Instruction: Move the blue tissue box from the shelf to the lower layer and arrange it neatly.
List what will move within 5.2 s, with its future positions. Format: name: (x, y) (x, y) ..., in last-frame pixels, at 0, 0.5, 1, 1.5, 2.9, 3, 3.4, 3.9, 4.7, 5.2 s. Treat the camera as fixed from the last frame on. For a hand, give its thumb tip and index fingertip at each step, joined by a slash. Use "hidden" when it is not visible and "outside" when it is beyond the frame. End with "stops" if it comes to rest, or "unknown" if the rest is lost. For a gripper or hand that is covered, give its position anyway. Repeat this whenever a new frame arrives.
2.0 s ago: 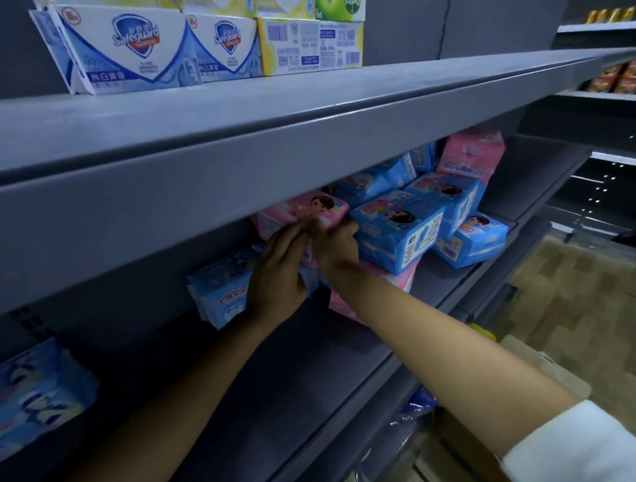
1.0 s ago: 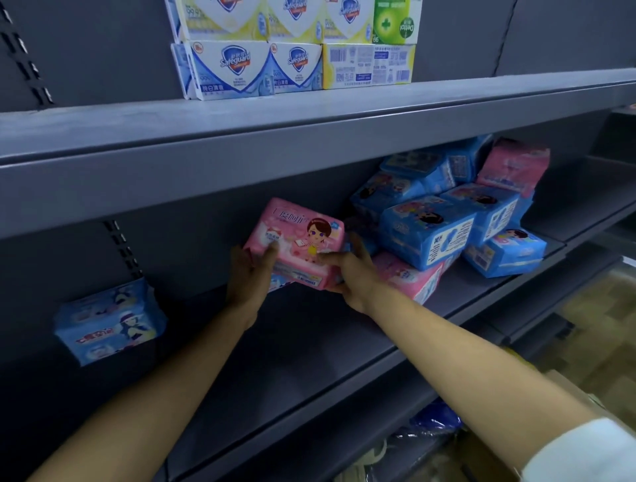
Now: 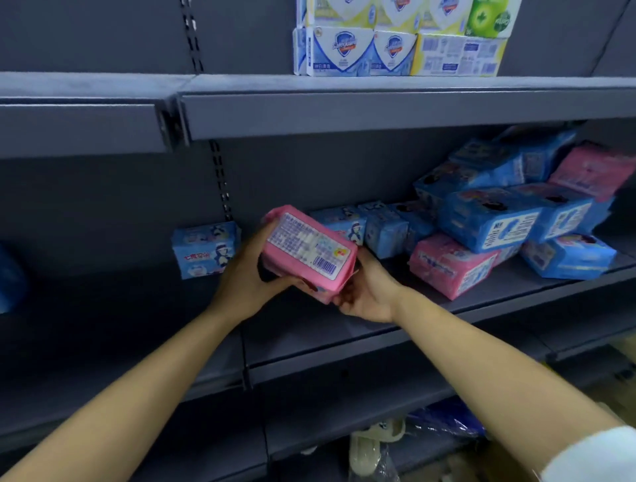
pink tissue pack with cartoon girl: (309, 253) (203, 290) (70, 331) outside outside outside outside outside outside outside
left hand: (299, 278)/(276, 215) (187, 277)/(162, 250) (45, 343)/(20, 296) outside outside outside outside outside outside outside
right hand: (347, 244)/(324, 273) (225, 244)/(230, 229) (78, 338)/(89, 269) outside outside outside outside outside outside outside

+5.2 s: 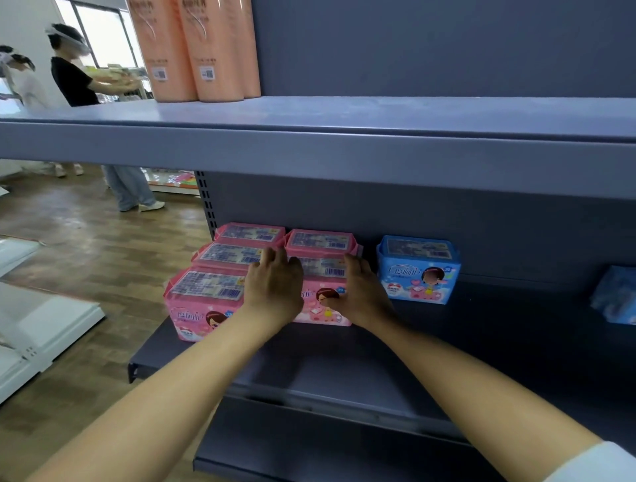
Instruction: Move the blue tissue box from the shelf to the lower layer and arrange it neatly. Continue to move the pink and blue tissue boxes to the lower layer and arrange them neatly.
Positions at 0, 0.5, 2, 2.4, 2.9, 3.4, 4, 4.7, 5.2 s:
left hand: (297, 289)/(292, 260) (287, 293)/(304, 249) (302, 300)/(307, 250) (304, 300)/(310, 236) (304, 296)/(310, 238) (306, 293)/(310, 235) (413, 313)/(426, 274) outside outside
right hand: (318, 295)/(340, 254) (315, 291)/(343, 248) (314, 291)/(339, 242) (320, 298)/(331, 243) (319, 295)/(323, 241) (317, 295)/(328, 240) (412, 316)/(427, 271) outside outside

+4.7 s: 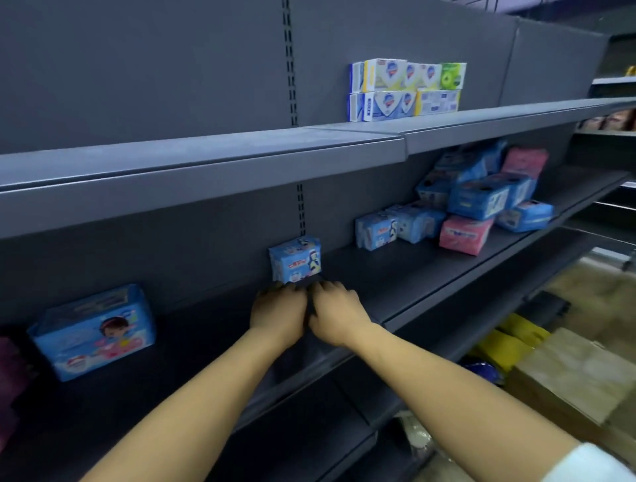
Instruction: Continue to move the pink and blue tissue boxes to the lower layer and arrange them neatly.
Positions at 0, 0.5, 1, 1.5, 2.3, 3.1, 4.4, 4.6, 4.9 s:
blue tissue pack with cartoon girl: (478, 199) (478, 199) (478, 199) (478, 199) (485, 196) (470, 196) (344, 262) (317, 272) (296, 300)
left hand: (304, 309)/(303, 291) (377, 292)/(375, 282) (410, 260)/(409, 241) (456, 234)/(437, 222) (483, 215)/(474, 187) (458, 193)/(451, 199) (325, 254)/(319, 256) (295, 269)/(294, 274) (272, 289)/(264, 299)
right hand: (315, 312)/(313, 292) (388, 294)/(386, 281) (415, 260)/(418, 262) (466, 228)/(468, 220) (489, 190)/(502, 202) (487, 197)/(487, 191) (379, 243)/(373, 238) (340, 264)/(342, 242) (316, 311)/(307, 269)

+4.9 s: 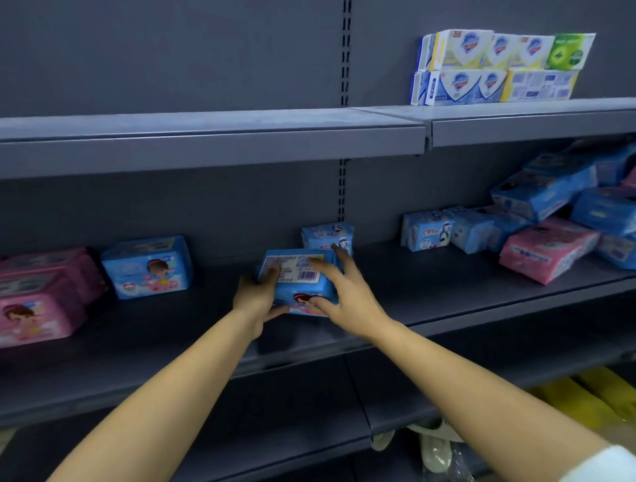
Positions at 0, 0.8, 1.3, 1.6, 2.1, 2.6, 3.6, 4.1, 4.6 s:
blue tissue pack with cartoon girl: (297, 281) (234, 318) (144, 319) (122, 315) (124, 298) (127, 293) (128, 288) stops
left hand: (277, 266)/(272, 274) (201, 291)/(192, 291) (119, 297)/(110, 291) (104, 297)/(97, 287) (105, 282)/(101, 273) (112, 274)/(110, 268) (117, 269)/(106, 256) (122, 303)/(131, 252) (126, 301)/(133, 251)
right hand: (310, 297)/(311, 254) (252, 315)/(259, 277) (155, 319)/(178, 272) (136, 315)/(148, 277) (145, 300)/(156, 265) (141, 302)/(152, 264) (143, 291)/(155, 249) (142, 298)/(145, 249) (141, 289)/(148, 246)

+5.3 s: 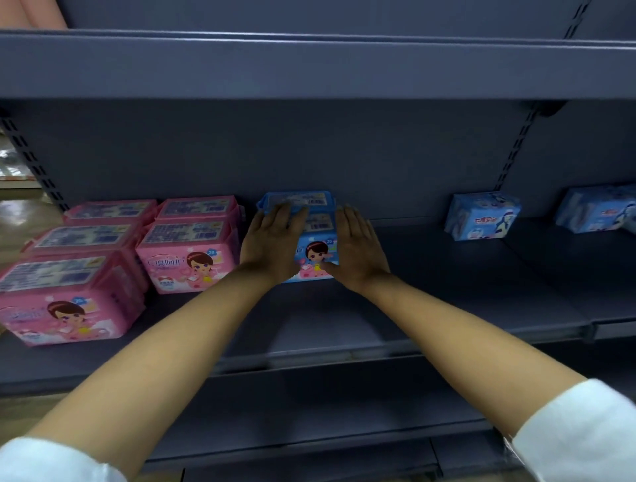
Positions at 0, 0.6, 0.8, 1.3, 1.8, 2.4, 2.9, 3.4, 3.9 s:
blue tissue pack with cartoon girl: (306, 246) (291, 249) stops
small light blue tissue pack: (596, 209) (596, 209) (596, 209) (596, 209) (596, 209) (593, 204) (586, 211) (569, 225) (525, 219)
left hand: (302, 259)/(303, 200) (421, 273)/(422, 230) (484, 283)/(482, 247) outside outside (631, 231)/outside (592, 219)/(589, 192) (586, 226)/(587, 203) (513, 213)/(503, 186)
right hand: (318, 259)/(341, 205) (415, 273)/(430, 229) (485, 285)/(497, 247) outside outside outside outside (613, 229)/(606, 192) (563, 219)/(558, 191)

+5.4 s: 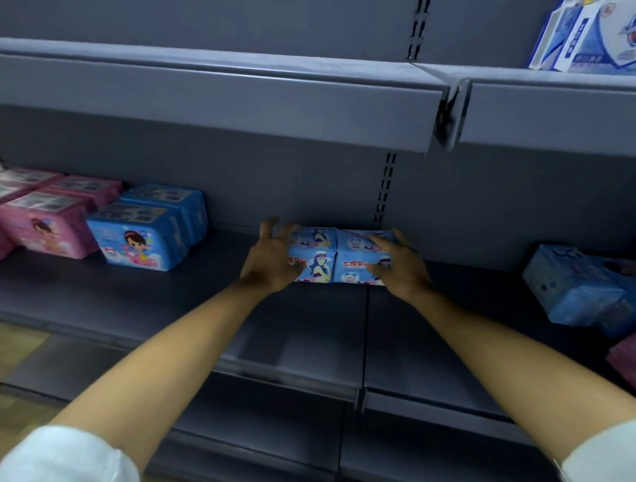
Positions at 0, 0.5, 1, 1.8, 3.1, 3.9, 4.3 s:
small light blue tissue pack: (364, 256) (390, 255) (391, 249) (399, 251) (410, 252) stops
small light blue tissue pack: (307, 254) (336, 247) (339, 243) (346, 244) stops
small light blue tissue pack: (570, 285) (570, 285) (570, 285) (570, 285) (566, 273) (539, 288) (508, 308)
left hand: (303, 264)/(295, 222) (335, 257)/(322, 220) (338, 251)/(326, 217) (346, 256)/(334, 221) (628, 302)/outside (561, 303)/(578, 267) (511, 311)/(546, 290)
right hand: (370, 263)/(372, 231) (396, 260)/(403, 231) (395, 257)/(401, 226) (405, 261)/(415, 226) outside (606, 283)/(588, 281) (553, 276)/(544, 249)

